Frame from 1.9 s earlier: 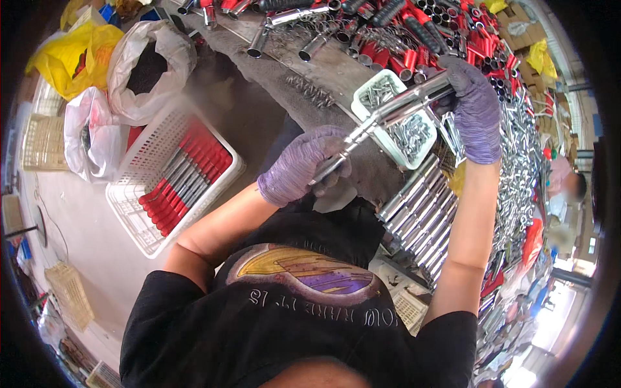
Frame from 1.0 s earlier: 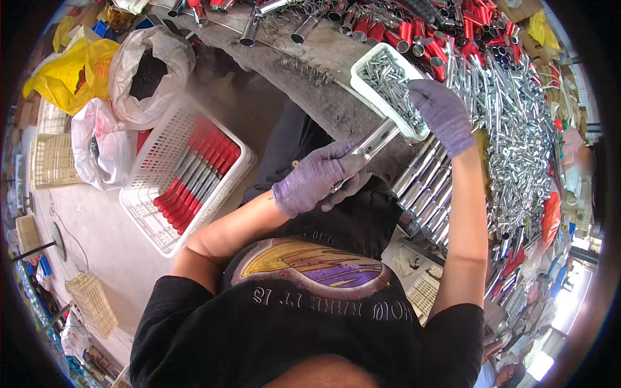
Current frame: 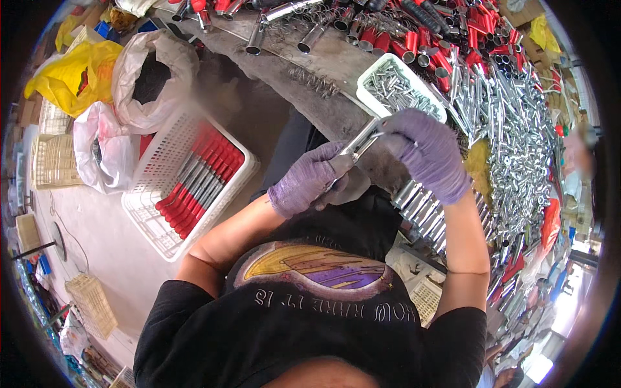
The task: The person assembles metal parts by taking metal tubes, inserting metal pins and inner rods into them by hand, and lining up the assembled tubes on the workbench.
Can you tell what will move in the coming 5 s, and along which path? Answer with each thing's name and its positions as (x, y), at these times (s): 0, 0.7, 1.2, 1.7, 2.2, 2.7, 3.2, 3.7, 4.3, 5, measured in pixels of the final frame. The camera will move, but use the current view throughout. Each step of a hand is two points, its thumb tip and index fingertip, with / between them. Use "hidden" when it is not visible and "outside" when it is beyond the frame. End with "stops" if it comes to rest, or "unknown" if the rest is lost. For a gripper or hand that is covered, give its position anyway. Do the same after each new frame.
chrome inner rod with sleeve: hidden hidden (345, 205) (351, 207) (358, 209) (365, 212) (370, 209) hidden hidden hidden
chrome outer tube: (362, 142) (378, 159) (377, 169) (371, 190) (373, 203) (387, 209) (397, 212) (440, 194) (467, 237) hidden
left hand: (351, 156)/(355, 167) (369, 177)/(370, 174) (364, 183)/(367, 192) (370, 198)/(374, 185) (367, 218)/(372, 185) (375, 226)/(379, 198) (382, 228)/(382, 202) (417, 217)/(418, 192) (439, 224)/(450, 205) (450, 166)/(472, 134)
right hand: (389, 136)/(388, 121) (385, 183)/(381, 172) (377, 184)/(382, 182) (385, 202)/(387, 187) (383, 220)/(385, 183) (393, 224)/(394, 191) (396, 234)/(401, 199) (476, 192)/(478, 177) (479, 222)/(490, 216) (499, 163)/(499, 154)

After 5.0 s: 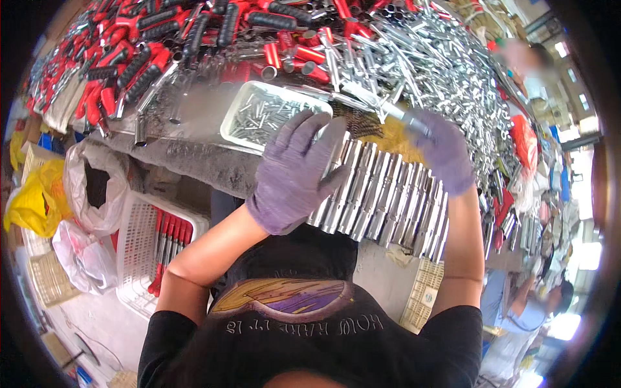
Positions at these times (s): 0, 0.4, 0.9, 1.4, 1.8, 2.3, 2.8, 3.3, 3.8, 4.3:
thin metal rod: (380, 104) (401, 196) (372, 174) hidden hidden hidden (222, 174) (208, 206) (197, 233) (208, 225)
short chrome sleeve: hidden hidden hidden hidden (428, 12) (319, 166) (206, 177) (205, 210) (184, 188) (191, 179)
bunch of wire springs: (190, 150) (190, 150) (190, 150) (190, 150) (190, 150) (190, 150) (190, 150) (190, 150) (200, 144) (230, 71)
left hand: (341, 166)/(343, 123) (374, 217)/(371, 196) (362, 187)/(366, 149) (316, 164)/(318, 129) (291, 198)/(296, 180) (330, 187)/(321, 140) (183, 175)/(205, 166) (208, 209)/(216, 215) (181, 217)/(212, 222) (190, 201)/(212, 196)
right hand: (410, 127)/(410, 116) (424, 187)/(409, 168) (381, 183)/(363, 195) (389, 59)/(397, 56) (418, 18)/(431, 19) (330, 194)/(315, 174) (221, 192)/(197, 143) (187, 203)/(222, 191) (185, 139)/(184, 125) (226, 69)/(231, 60)

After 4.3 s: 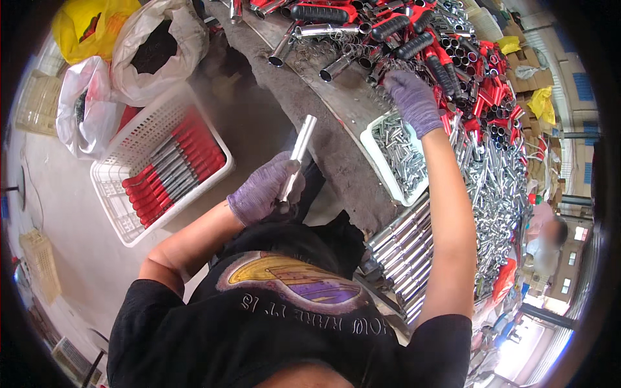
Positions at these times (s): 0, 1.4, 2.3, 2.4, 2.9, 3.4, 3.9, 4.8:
chrome outer tube: (338, 66) (338, 66) (338, 66) (338, 66) (396, 83) (467, 116) (452, 166) (389, 212)
thin metal rod: (287, 189) (288, 183) (329, 138) (320, 141) (279, 159) (310, 167) (338, 201) hidden
short chrome sleeve: (304, 138) (309, 134) (362, 123) (351, 118) (303, 115) (346, 132) (381, 170) hidden
bunch of wire springs: (390, 80) (411, 78) (404, 71) (404, 71) hidden hidden hidden hidden
left hand: (291, 156)/(307, 165) (304, 156)/(307, 167) (345, 138)/(344, 139) (341, 130)/(342, 128) (290, 131)/(296, 130) (319, 138)/(319, 153) (355, 173)/(352, 189) (381, 218)/(381, 217)
right hand: (392, 77)/(395, 71) (426, 82)/(426, 90) (389, 96)/(391, 96) (370, 97)/(370, 92) (363, 65)/(361, 53) (450, 138)/(451, 120) (461, 161)/(462, 144) (413, 178)/(398, 183)

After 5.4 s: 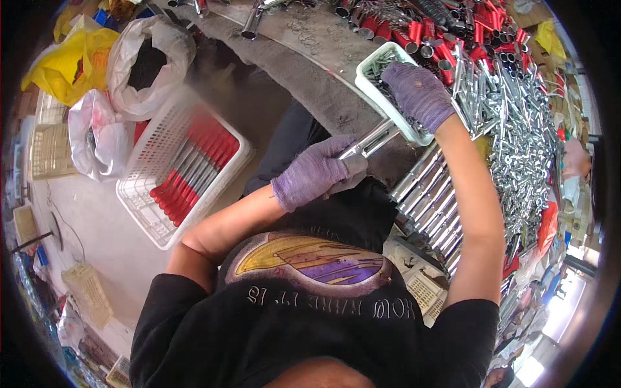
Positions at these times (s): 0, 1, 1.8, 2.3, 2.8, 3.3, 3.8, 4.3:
chrome outer tube: (374, 140) (373, 140) (379, 150) (403, 181) (385, 193) (466, 223) hidden hidden
thin metal rod: hidden hidden (354, 166) (359, 177) (429, 187) (444, 244) hidden hidden
left hand: (365, 160)/(364, 162) (366, 170)/(370, 155) (365, 177)/(370, 146) (363, 187)/(363, 167) (378, 212)/(388, 187) (429, 268)/(447, 244) (417, 190)/(424, 178) (437, 143)/(441, 100)
right hand: (396, 84)/(389, 75) (383, 157)/(384, 147) (387, 172)/(384, 160) (401, 201)/(406, 177) (421, 196)/(424, 177) (486, 189)/(485, 186) (478, 87)/(482, 91) (472, 147)/(460, 145)

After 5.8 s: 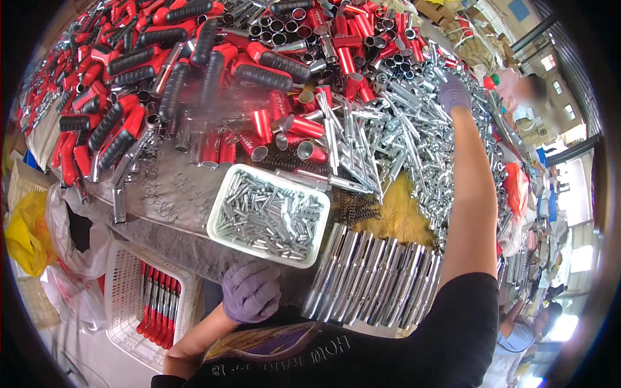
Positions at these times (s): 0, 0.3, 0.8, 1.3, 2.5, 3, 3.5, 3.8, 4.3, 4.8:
chrome outer tube: (134, 153) (134, 153) (134, 153) (134, 153) (134, 153) (134, 153) (134, 153) (134, 153) (135, 132) (224, 239)
thin metal rod: hidden hidden (320, 280) hidden (245, 337) (214, 326) (190, 314) (177, 307) (174, 301) (208, 322)
short chrome sleeve: hidden hidden (293, 275) hidden (253, 299) (208, 286) (195, 286) (166, 269) (160, 264) (211, 297)
left hand: (279, 293)/(278, 288) (283, 298)/(284, 291) (310, 291)/(309, 245) (301, 316)/(300, 298) (245, 329)/(260, 301) (208, 312)/(224, 284) (187, 313)/(211, 285) (165, 294)/(176, 277) (157, 286)/(177, 285) (191, 304)/(218, 315)
right hand: (445, 84)/(447, 74) (443, 97)/(449, 84) (313, 295)/(305, 265) (296, 354)/(298, 342) (264, 292)/(256, 275) (203, 191)/(206, 173) (177, 277)/(187, 264) (126, 229)/(127, 209) (122, 138)/(126, 110) (202, 226)/(207, 198)

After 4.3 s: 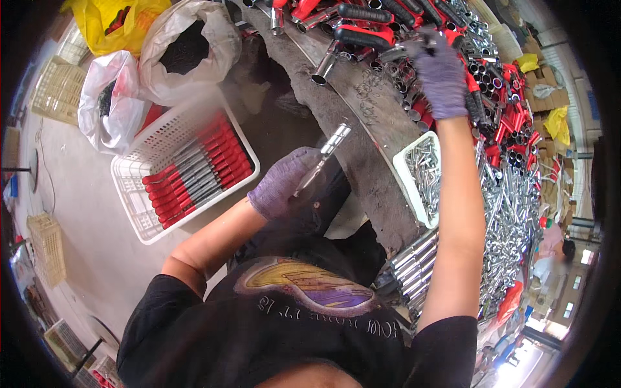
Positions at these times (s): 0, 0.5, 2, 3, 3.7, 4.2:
chrome outer tube: (406, 49) (429, 169) (402, 216) (394, 209) (404, 260) (437, 289)
thin metal rod: (310, 178) (359, 216) hidden hidden (430, 254) hidden
short chrome sleeve: (336, 140) (392, 197) hidden hidden hidden hidden
left hand: (316, 153)/(322, 167) (370, 191)/(368, 216) (390, 231)/(385, 233) (381, 229)/(382, 216) (405, 271)/(415, 249) (416, 301)/(407, 300)
right hand: (408, 45)/(418, 35) (455, 153)/(448, 140) (438, 175)/(435, 168) (400, 221)/(405, 215) (429, 263)/(434, 247) (464, 272)/(463, 269)

